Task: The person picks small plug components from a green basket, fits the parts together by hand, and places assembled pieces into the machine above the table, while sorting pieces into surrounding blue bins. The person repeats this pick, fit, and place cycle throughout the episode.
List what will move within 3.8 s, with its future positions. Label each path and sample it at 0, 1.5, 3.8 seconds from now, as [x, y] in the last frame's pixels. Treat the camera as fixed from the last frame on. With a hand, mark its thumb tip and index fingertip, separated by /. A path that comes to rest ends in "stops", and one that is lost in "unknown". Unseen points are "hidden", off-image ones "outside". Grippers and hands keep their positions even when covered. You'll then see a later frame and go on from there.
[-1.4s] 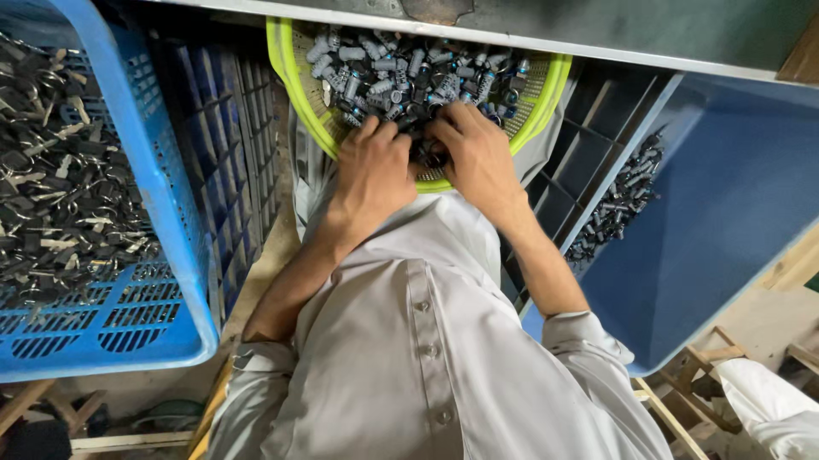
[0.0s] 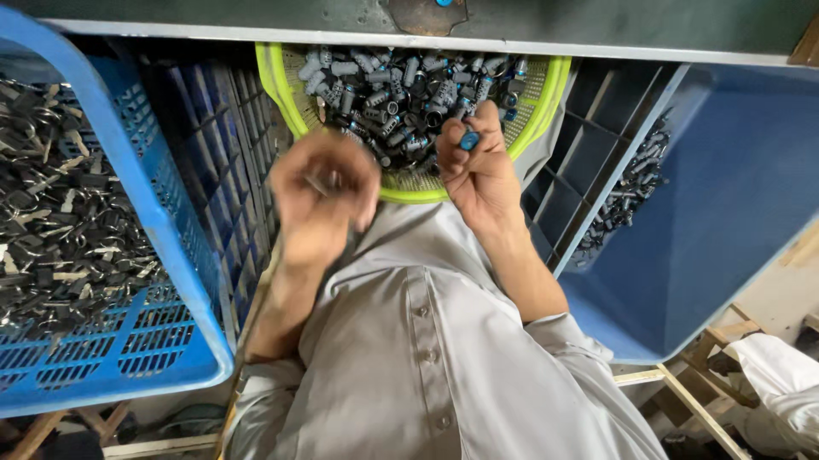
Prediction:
left hand: [361, 202]/[362, 168] [372, 146]/[354, 108] [406, 134]/[397, 127]

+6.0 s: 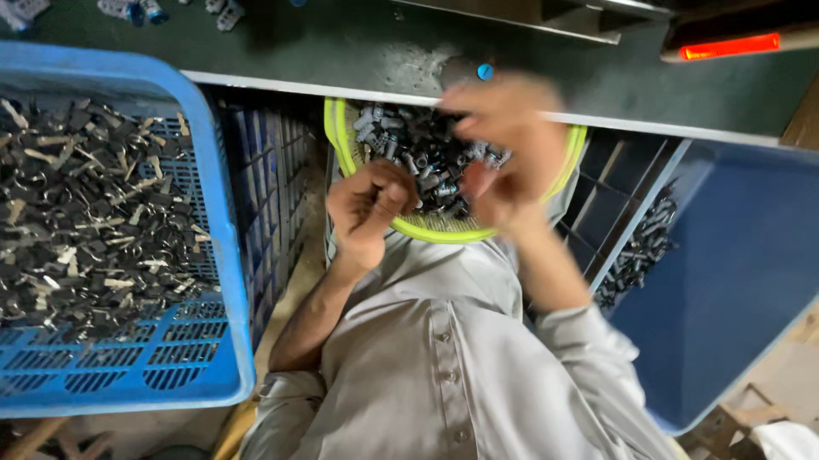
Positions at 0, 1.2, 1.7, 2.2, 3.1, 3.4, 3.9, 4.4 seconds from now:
grey lock cylinder with blue cap: hidden hidden hidden hidden [447, 203] [486, 182] [594, 162] hidden
left hand: [402, 185]/[403, 195] [162, 221]/[230, 177] [387, 194]/[378, 162] [403, 171]/[401, 157] [441, 200]/[444, 187] [401, 176]/[412, 159] [430, 207]/[432, 192] [461, 195]/[472, 181]
right hand: [473, 123]/[483, 98] [555, 59]/[596, 51] unknown

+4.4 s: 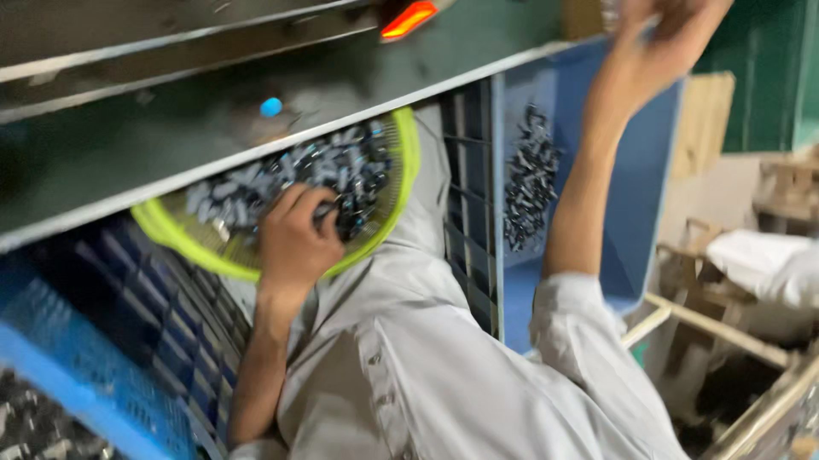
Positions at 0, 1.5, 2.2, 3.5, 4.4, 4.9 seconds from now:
grey lock cylinder with blue cap: hidden [367, 188] [320, 239] hidden hidden hidden
black-headed keys on a ring: hidden [305, 230] [260, 244] hidden hidden hidden
left hand: [330, 214]/[330, 198] [286, 239]/[287, 234] [292, 247]/[289, 247] [220, 259]/[220, 250] outside [315, 214]/[306, 206]

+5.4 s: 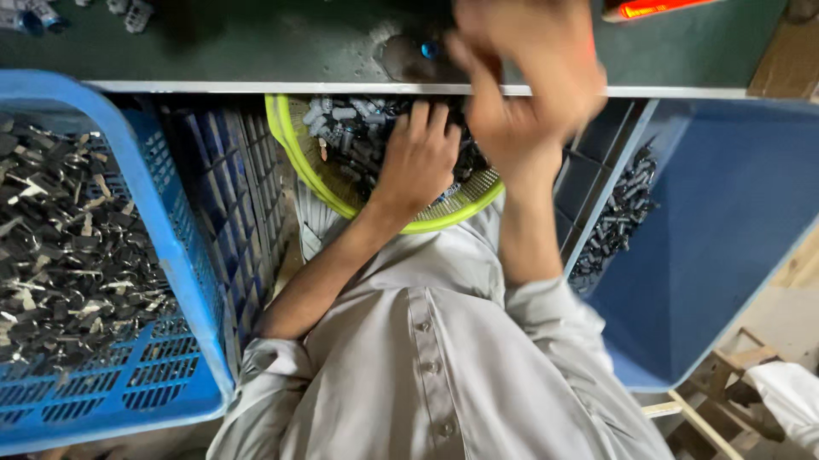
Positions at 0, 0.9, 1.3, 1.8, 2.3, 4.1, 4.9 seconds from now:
grey lock cylinder with blue cap: hidden [435, 175] [442, 172] [519, 12] hidden hidden hidden
left hand: [443, 149]/[443, 139] [414, 183]/[401, 171] [418, 187]/[411, 178] [351, 172]/[369, 181] [296, 172]/[318, 192] [351, 183]/[354, 211] [360, 185]/[373, 168]

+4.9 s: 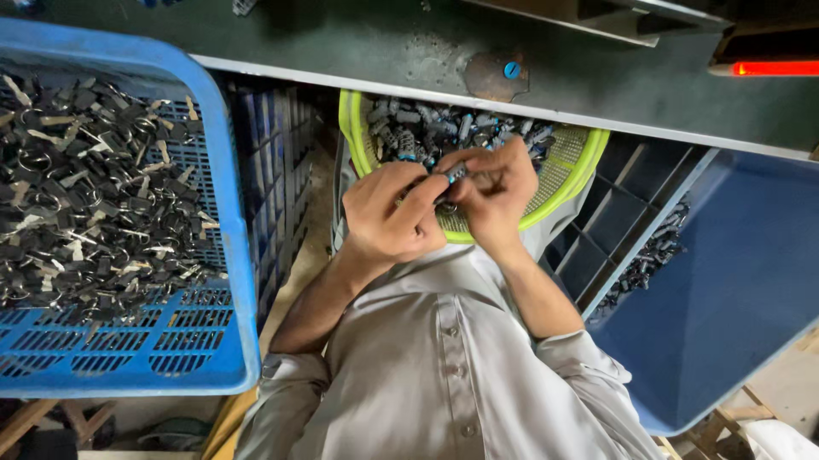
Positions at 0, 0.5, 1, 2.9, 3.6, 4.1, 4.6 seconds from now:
grey lock cylinder with blue cap: hidden hidden hidden hidden [484, 180] [608, 14] hidden
black-headed keys on a ring: [412, 189] [369, 208] [372, 210] hidden hidden hidden hidden
left hand: [420, 192]/[440, 178] [395, 209]/[392, 217] [400, 214]/[400, 218] [477, 159]/[483, 147] [458, 200]/[473, 192] [421, 188]/[432, 189] [381, 194]/[406, 200]
right hand: [455, 174]/[483, 164] [679, 10]/outside [579, 27]/outside [587, 63]/[587, 54] [489, 176]/[512, 170] [597, 32]/[626, 41] [575, 44]/[583, 40]

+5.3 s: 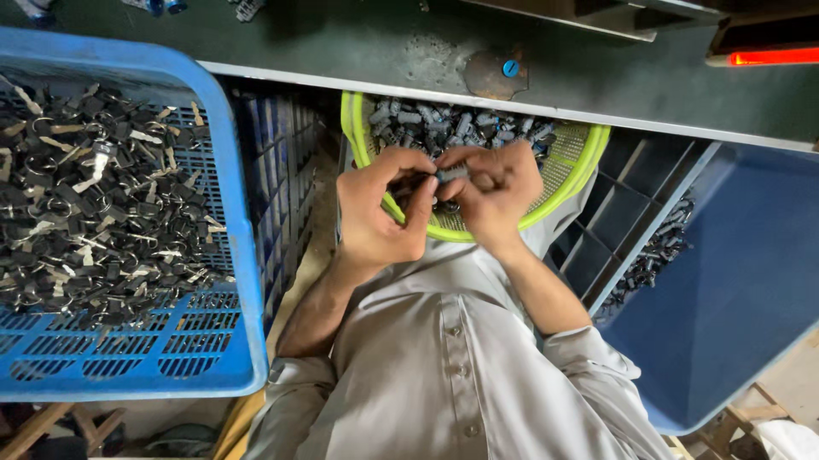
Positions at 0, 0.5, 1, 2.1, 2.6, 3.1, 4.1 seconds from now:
grey lock cylinder with blue cap: hidden hidden hidden [469, 167] [570, 50] hidden hidden
black-headed keys on a ring: hidden hidden hidden [434, 176] [428, 157] hidden hidden
left hand: [429, 185]/[425, 172] [436, 205]/[436, 186] [435, 162]/[438, 161] [448, 175]/[447, 163] [412, 159]/[421, 150] [393, 164]/[407, 173] [409, 205]/[420, 193]

